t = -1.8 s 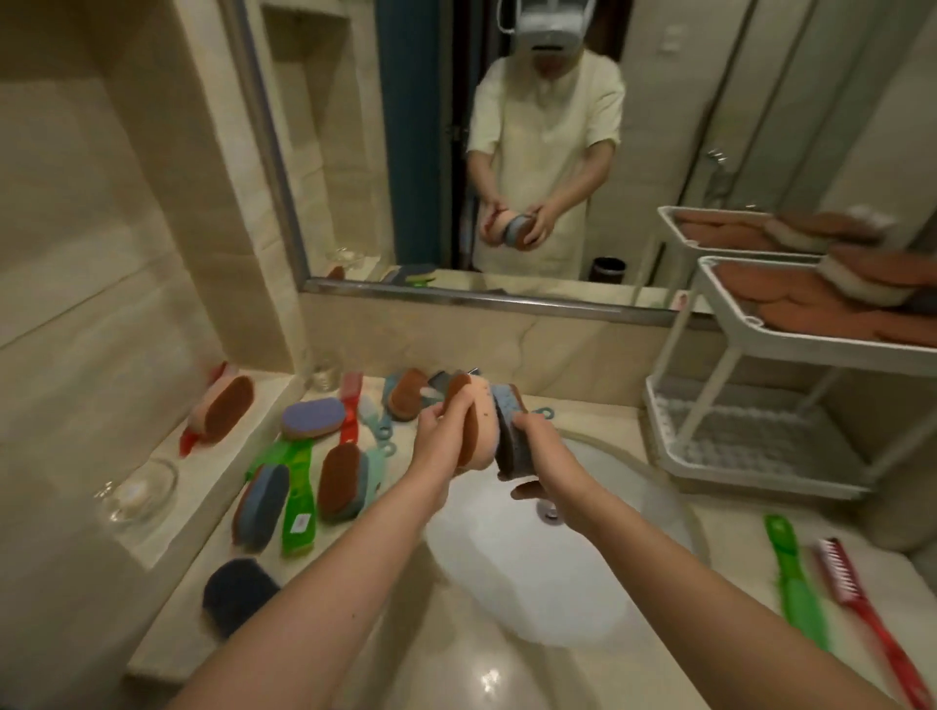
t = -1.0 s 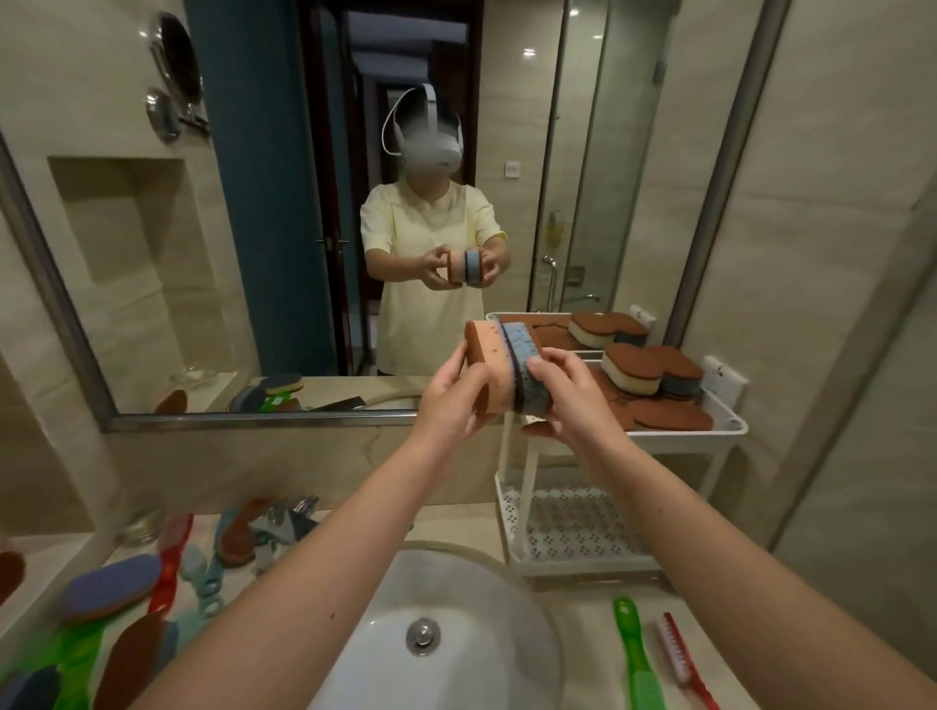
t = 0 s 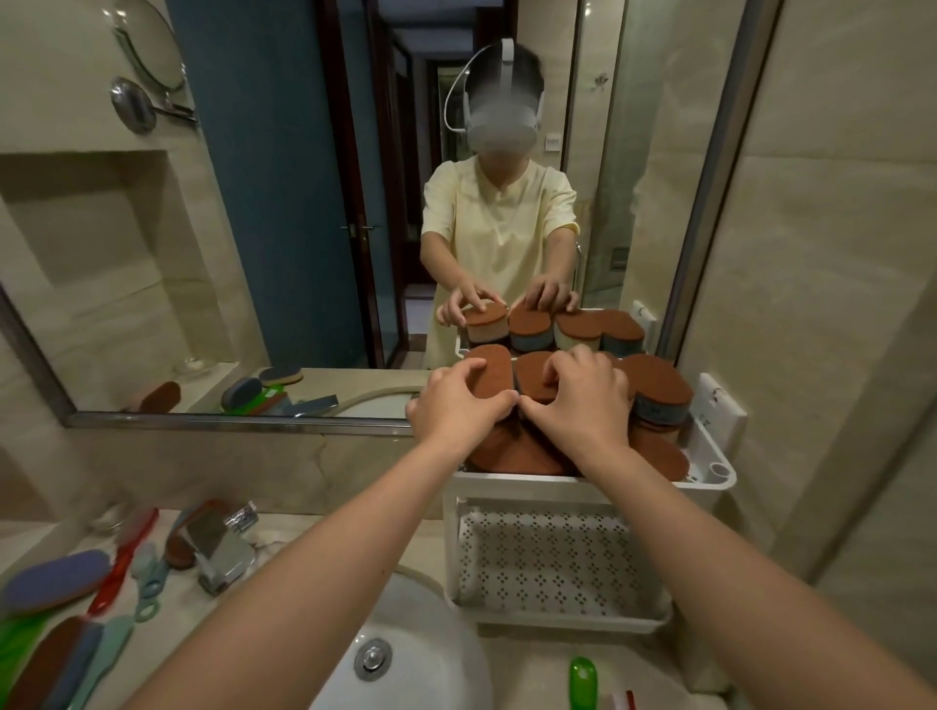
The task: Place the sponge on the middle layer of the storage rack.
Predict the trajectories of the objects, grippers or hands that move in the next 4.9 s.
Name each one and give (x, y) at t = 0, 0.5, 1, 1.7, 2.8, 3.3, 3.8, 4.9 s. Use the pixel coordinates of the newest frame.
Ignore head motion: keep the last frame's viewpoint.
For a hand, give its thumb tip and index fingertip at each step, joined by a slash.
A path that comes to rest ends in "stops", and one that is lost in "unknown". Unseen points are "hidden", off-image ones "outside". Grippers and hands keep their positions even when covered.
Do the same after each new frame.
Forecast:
blue sponge with brown pad: (57, 663) (57, 663) (57, 663) (57, 663) (43, 600) (88, 551) (101, 545) (142, 489)
pink sponge with brown pad: (192, 534) (192, 534) (192, 534) (192, 534) (192, 534) (178, 542) (200, 532) (219, 486)
left hand: (518, 385)/(483, 357) (493, 373)/(486, 358) (397, 393)/(410, 383) (94, 555)/(107, 526) (61, 596)/(54, 588) (101, 563)/(75, 542) (110, 551)/(98, 536) (145, 486)/(141, 469)
right hand: (520, 393)/(549, 387) (556, 386)/(547, 388) (462, 386)/(451, 382) (132, 528)/(110, 528) (84, 601)/(73, 587) (151, 547)/(171, 522) (181, 544)/(188, 516) (174, 456)/(232, 434)

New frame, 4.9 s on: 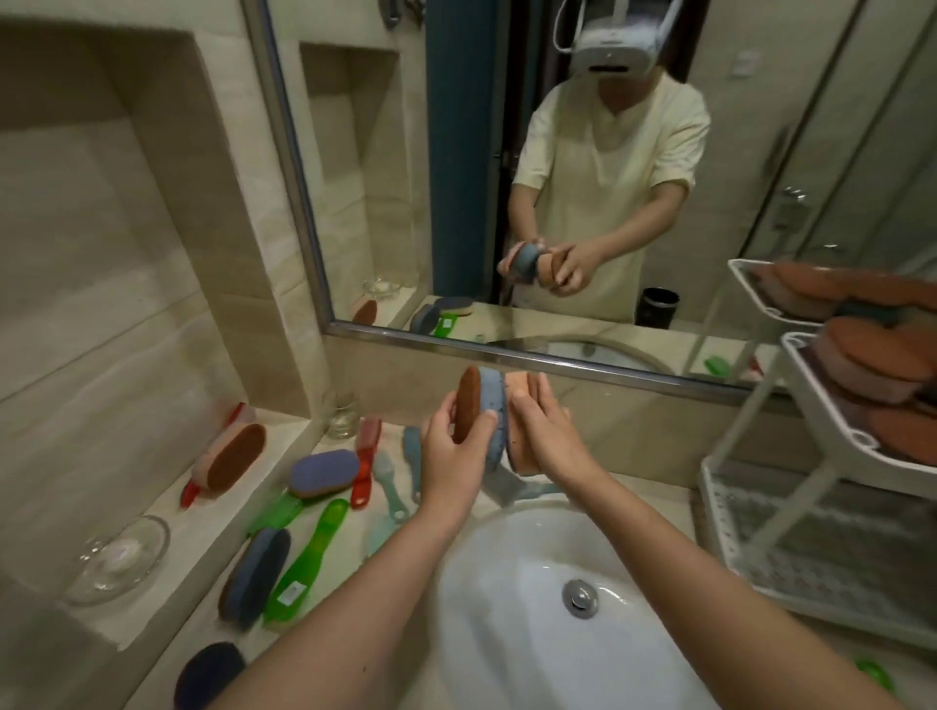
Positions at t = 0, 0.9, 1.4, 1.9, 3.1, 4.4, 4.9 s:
blue sponge with brown pad: (482, 413) outside outside outside (926, 418) stops
pink sponge with brown pad: (521, 419) outside outside outside hidden hidden hidden
yellow sponge with brown and dark pads: (209, 675) (209, 675) (209, 675) (209, 675) (209, 675) (230, 691) (195, 659)
left hand: (488, 410)/(460, 390) outside outside outside (483, 498)/(486, 457) (197, 693)/(177, 680) (184, 648)/(162, 645)
right hand: (515, 385)/(538, 368) outside outside outside (530, 467)/(497, 429) (249, 673)/(245, 648) (228, 592)/(215, 552)

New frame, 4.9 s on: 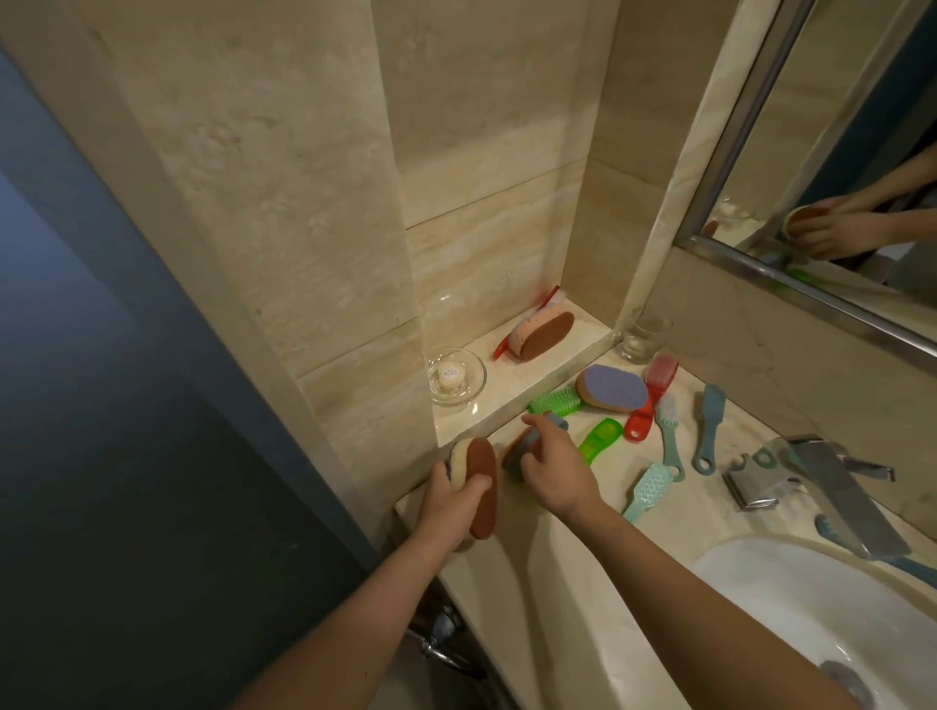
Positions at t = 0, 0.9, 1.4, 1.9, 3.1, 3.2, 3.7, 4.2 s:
yellow sponge with brown and dark pads: (474, 483) (539, 448) (843, 469) outside hidden hidden outside outside
blue sponge with brown pad: (530, 442) (596, 435) (934, 488) outside hidden hidden hidden hidden
left hand: (485, 476)/(464, 461) (534, 436)/(517, 426) (822, 442)/(786, 418) outside unknown
right hand: (527, 454)/(523, 414) (602, 436)/(615, 441) (888, 552)/outside outside unknown

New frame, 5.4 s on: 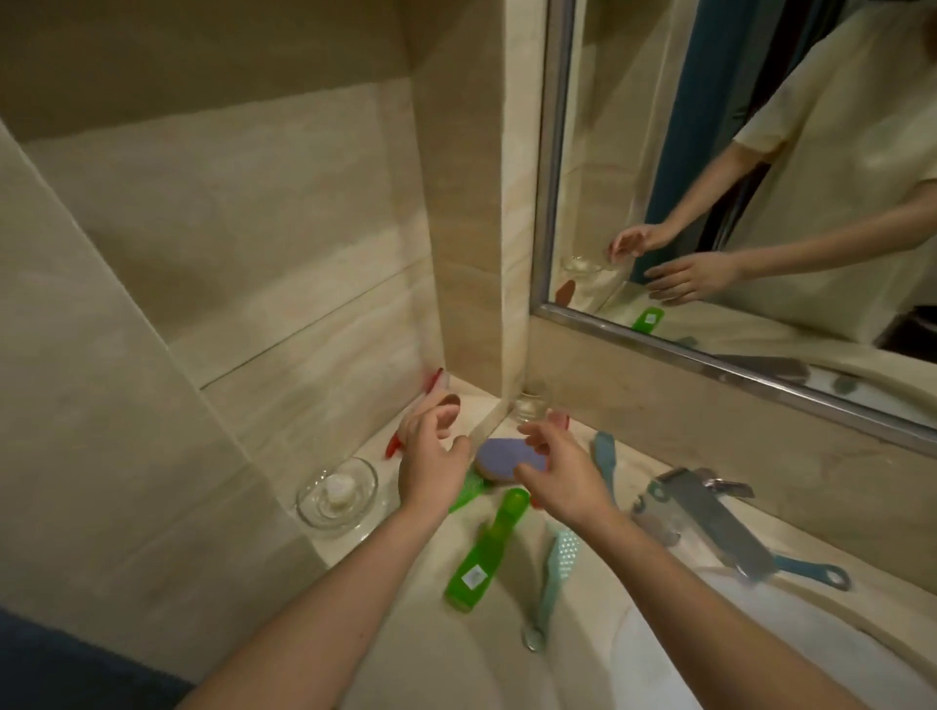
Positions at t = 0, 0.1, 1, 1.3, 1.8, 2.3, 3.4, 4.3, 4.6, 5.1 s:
pink sponge with brown pad: (441, 411) (441, 411) (446, 415) (491, 408) (702, 404) outside hidden outside outside outside
pink sponge with purple and brown pads: (507, 458) (507, 458) (499, 438) (547, 418) (823, 444) outside hidden hidden hidden hidden
left hand: (460, 440)/(459, 410) (444, 435)/(447, 407) (434, 420)/(423, 385) (471, 406)/(459, 379) (740, 436)/(671, 379) outside unknown
right hand: (519, 469)/(517, 433) (502, 466)/(504, 434) (497, 459)/(504, 420) (529, 436)/(572, 370) (773, 463)/(856, 437) outside unknown

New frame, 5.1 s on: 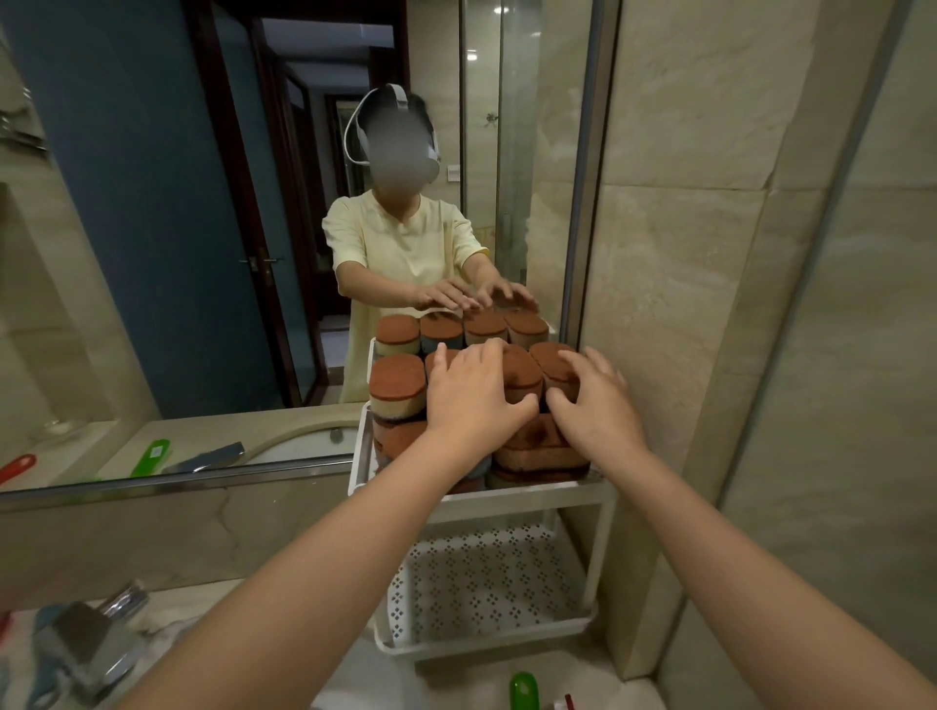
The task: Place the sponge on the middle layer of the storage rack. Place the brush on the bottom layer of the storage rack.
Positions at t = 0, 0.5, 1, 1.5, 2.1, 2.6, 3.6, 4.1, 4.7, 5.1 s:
left hand: (538, 390)/(504, 349) (376, 461)/(377, 426) (70, 610)/(70, 566) outside outside outside outside outside outside outside
right hand: (554, 388)/(561, 348) (412, 441)/(397, 400) (122, 568)/(85, 535) outside outside outside outside outside outside outside

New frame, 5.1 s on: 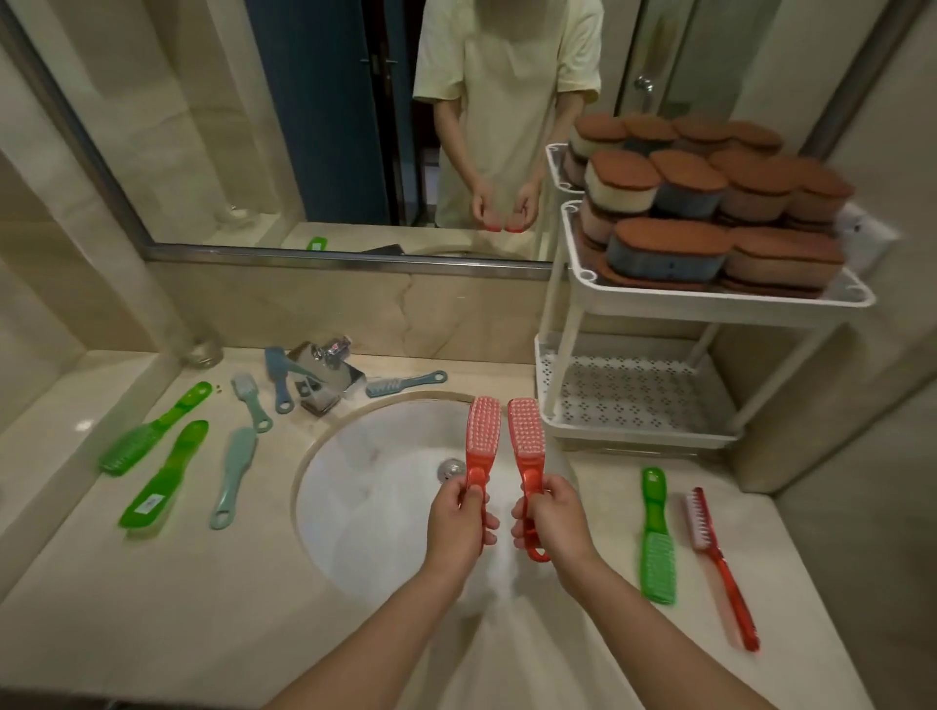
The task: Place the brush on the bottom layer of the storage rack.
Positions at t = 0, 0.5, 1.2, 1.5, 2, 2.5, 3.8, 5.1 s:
red brush: (479, 457) (576, 458) (589, 370) (576, 374) (571, 377) (557, 374) stops
red brush: (530, 463) (616, 463) (609, 387) (599, 394) (593, 393) (572, 381) stops
red brush with white bristles: (717, 561) (717, 561) (717, 561) (717, 561) (717, 561) (717, 561) (715, 549) (631, 390)
left hand: (472, 486)/(487, 485) (577, 484)/(591, 496) (600, 389)/(615, 390) (599, 367)/(594, 382) (604, 416)/(594, 387) (593, 416)/(580, 377) (689, 577)/(702, 559) (632, 397)/(645, 381)
right hand: (536, 509)/(521, 493) (636, 499)/(622, 495) (632, 400)/(622, 395) (619, 395)/(607, 399) (613, 395)/(596, 389) (588, 392)/(573, 387) (736, 607)/(723, 570) (631, 404)/(633, 392)

